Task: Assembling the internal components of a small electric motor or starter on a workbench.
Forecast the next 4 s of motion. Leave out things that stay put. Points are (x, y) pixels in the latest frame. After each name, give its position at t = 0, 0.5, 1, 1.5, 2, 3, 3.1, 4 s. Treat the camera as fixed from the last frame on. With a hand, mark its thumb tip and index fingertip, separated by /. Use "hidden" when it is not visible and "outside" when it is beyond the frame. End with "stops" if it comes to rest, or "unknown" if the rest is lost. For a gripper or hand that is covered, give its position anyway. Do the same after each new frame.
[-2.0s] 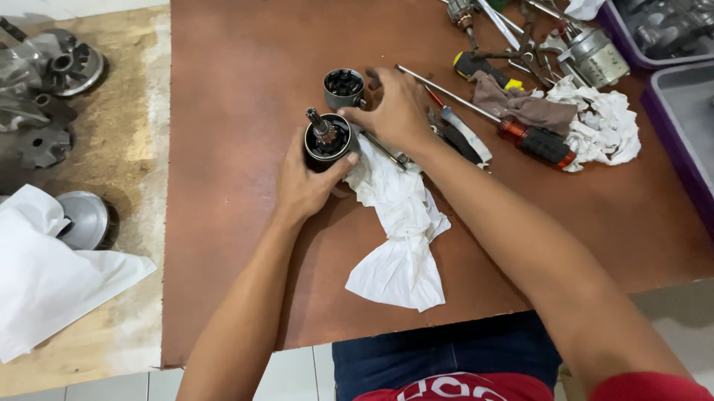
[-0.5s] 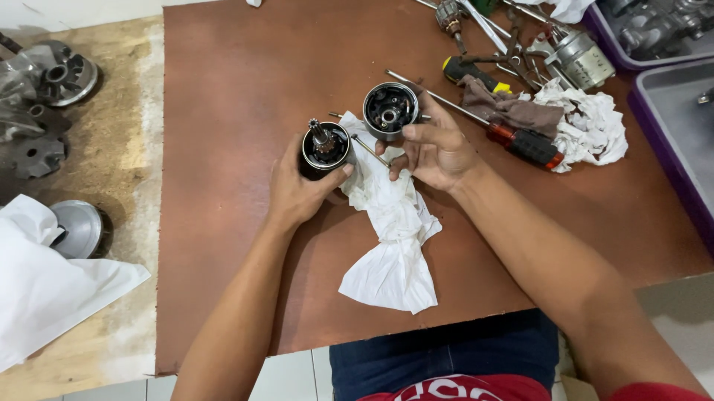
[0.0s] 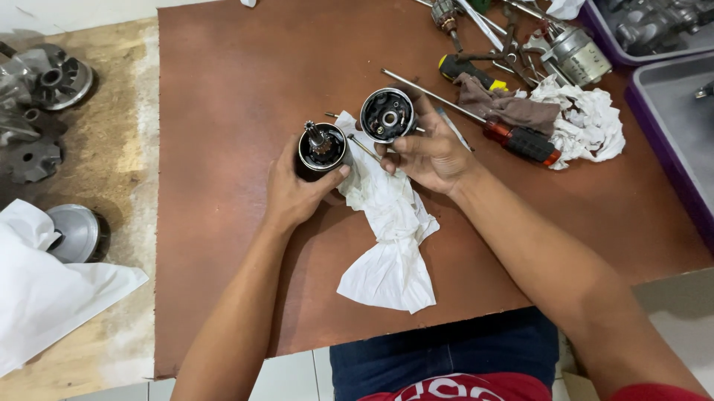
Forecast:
dark cylindrical motor body with armature shaft: (321, 153) (326, 153) (361, 177) (356, 167) (349, 159) (305, 144) (305, 144) (334, 153)
gray metal motor end cap: (388, 116) (384, 123) (411, 117) (425, 114) stops
left hand: (352, 170)/(323, 139) (357, 176)/(327, 139) (374, 207)/(358, 146) (374, 199)/(350, 146) (366, 188)/(343, 143) (278, 136)/(311, 149) (275, 135)/(313, 149) (338, 165)/(333, 145)
right hand: (397, 144)/(395, 85) (413, 114)/(388, 82) (437, 131)/(409, 80) (454, 128)/(424, 76) (461, 124)/(422, 79) (450, 131)/(421, 79) stops

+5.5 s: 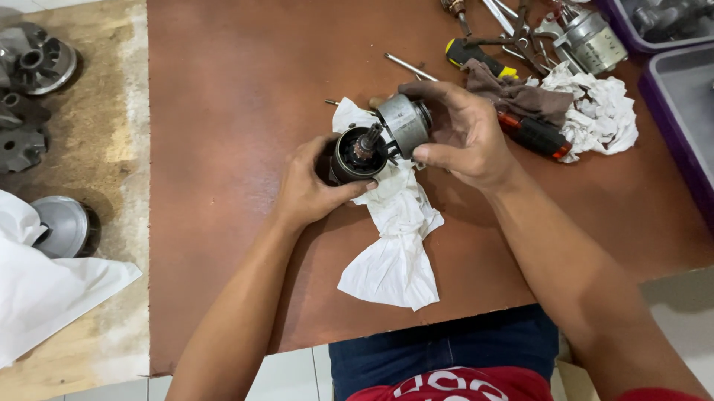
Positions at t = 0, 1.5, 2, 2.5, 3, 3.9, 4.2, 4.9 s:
dark cylindrical motor body with armature shaft: (356, 157) (345, 164) (346, 164) (350, 165) (347, 169) (342, 167) (343, 168) (350, 171)
gray metal motor end cap: (403, 124) (379, 136) (378, 135) (377, 133) (372, 147) (361, 138) (362, 142) (355, 141)
left hand: (371, 189)/(346, 140) (373, 190)/(347, 143) (373, 191)/(347, 145) (371, 190)/(348, 145) (368, 192)/(347, 145) (365, 185)/(346, 150) (363, 185)/(345, 148) (295, 139)/(334, 125)
right hand: (407, 167)/(405, 90) (390, 172)/(365, 115) (388, 167)/(358, 119) (386, 162)/(362, 111) (384, 179)/(358, 125) (369, 167)/(360, 116) (372, 172)/(367, 124) (357, 175)/(367, 120)

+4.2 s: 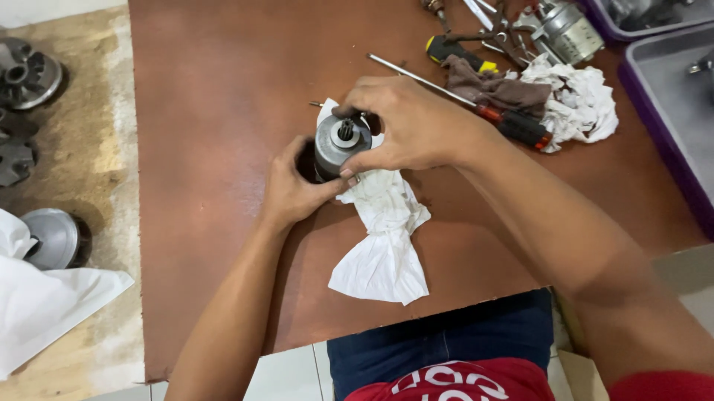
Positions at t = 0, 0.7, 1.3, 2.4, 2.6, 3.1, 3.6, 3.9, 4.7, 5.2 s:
dark cylindrical motor body with armature shaft: (328, 168) (335, 171) (335, 163) (319, 167) (302, 166) (279, 157) (290, 159) (292, 159) stops
gray metal motor end cap: (343, 141) (336, 140) (324, 135) (289, 143) (271, 142) (240, 139) (257, 135) (260, 134) stops
left hand: (349, 184)/(329, 149) (277, 142)/(317, 126) (293, 137)/(320, 133) (257, 135)/(280, 131) (237, 136)/(261, 126) (224, 130)/(256, 120) (235, 125)/(263, 122) (241, 120)/(269, 121) (243, 137)/(281, 121) (243, 116)/(269, 130)
right hand: (354, 170)/(346, 123) (341, 174)/(347, 120) (346, 115)/(325, 110) (339, 142)/(310, 116) (328, 160)/(300, 121) (292, 198)/(301, 134) (295, 193)/(303, 134) (298, 194)/(307, 135) stops

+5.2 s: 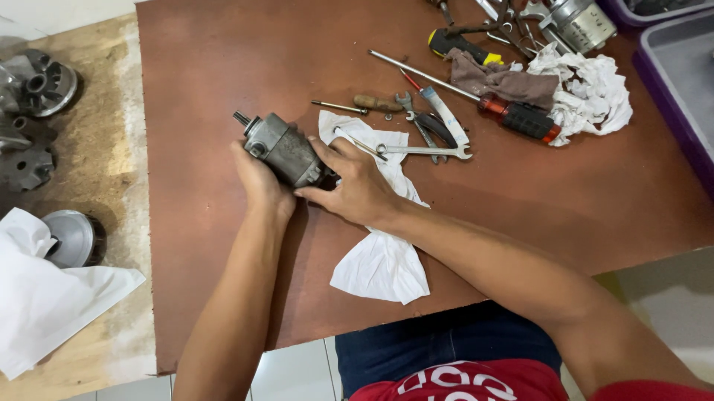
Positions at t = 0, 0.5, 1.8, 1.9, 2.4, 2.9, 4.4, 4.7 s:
dark cylindrical motor body with armature shaft: (296, 158) (285, 159) (297, 168) (298, 171) (324, 177) (323, 174) (305, 162) (309, 161)
gray metal motor end cap: (264, 135) (254, 136) (267, 143) (269, 145) (310, 150) (307, 146) (274, 143) (278, 142)
left hand: (243, 118)/(269, 131) (234, 119)/(266, 126) (232, 131)/(272, 124) (233, 134)/(271, 124) (292, 152)/(316, 134) (291, 143)/(313, 118) (249, 137)/(289, 127) (257, 136)/(292, 130)
right hand: (300, 192)/(308, 137) (286, 192)/(296, 137) (303, 194)/(303, 149) (314, 159)/(307, 140) (321, 144)/(302, 119) (326, 141)/(308, 114) (302, 184)/(308, 133) (300, 180)/(307, 130)

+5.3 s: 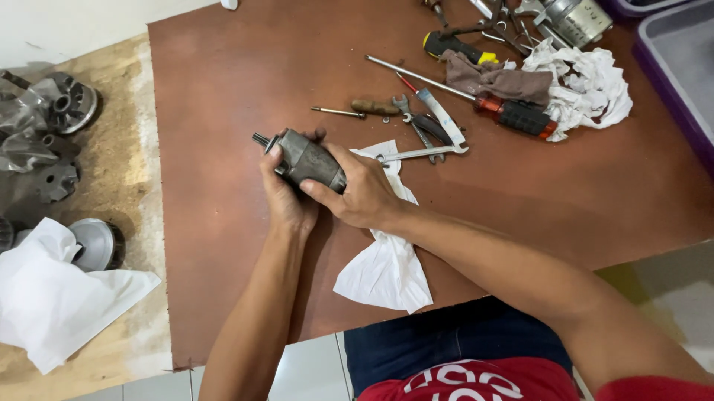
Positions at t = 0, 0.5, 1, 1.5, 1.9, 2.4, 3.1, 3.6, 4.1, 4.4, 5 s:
dark cylindrical motor body with armature shaft: (317, 169) (318, 167) (318, 166) (319, 163) (313, 165) (318, 156) (308, 163) (300, 169) (322, 181) (323, 182) (335, 184)
gray metal motor end cap: (287, 151) (286, 149) (286, 146) (288, 147) (286, 146) (291, 136) (290, 132) (289, 131) (314, 133) (317, 135) (331, 138)
left hand: (270, 142)/(297, 132) (274, 146)/(291, 130) (271, 145)/(291, 127) (274, 142)/(288, 130) (275, 137)/(292, 132) (232, 147)/(261, 111) (317, 150)/(261, 107) (274, 133)/(304, 133) (344, 171)/(319, 141) (343, 174)/(321, 143) (357, 178)/(334, 140)
right hand: (300, 188)/(315, 148) (304, 182)/(314, 154) (306, 171)/(315, 167) (298, 185)/(314, 146) (300, 186)/(316, 136) (305, 167)/(317, 137) (338, 135)/(314, 146) (319, 152)/(334, 182) (290, 148)/(303, 115) (296, 148)/(300, 111) (305, 150)/(316, 108)

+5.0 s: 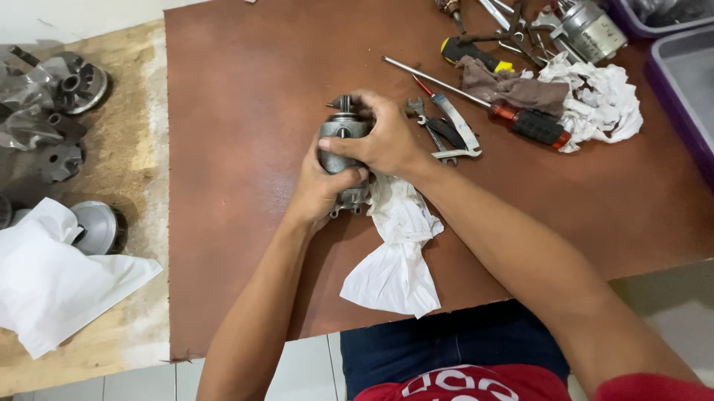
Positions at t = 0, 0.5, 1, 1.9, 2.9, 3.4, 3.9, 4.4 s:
dark cylindrical motor body with armature shaft: (347, 182) (351, 182) (349, 180) (351, 186) (349, 193) (364, 215) stops
gray metal motor end cap: (345, 135) (348, 132) (348, 137) (355, 150) (355, 131) (398, 91) (398, 109) (408, 131)
left hand: (370, 177)/(348, 137) (373, 177)/(353, 137) (373, 182)/(350, 126) (371, 193)/(354, 141) (369, 208)/(356, 150) (368, 230)/(370, 146) (367, 232)/(377, 146) (364, 245)/(389, 160)
right hand: (318, 145)/(332, 104) (324, 140)/(335, 98) (330, 160)/(338, 96) (356, 176)/(343, 126) (356, 139)/(353, 100) (425, 83)/(397, 64) (409, 108)/(400, 83) (424, 146)/(408, 104)

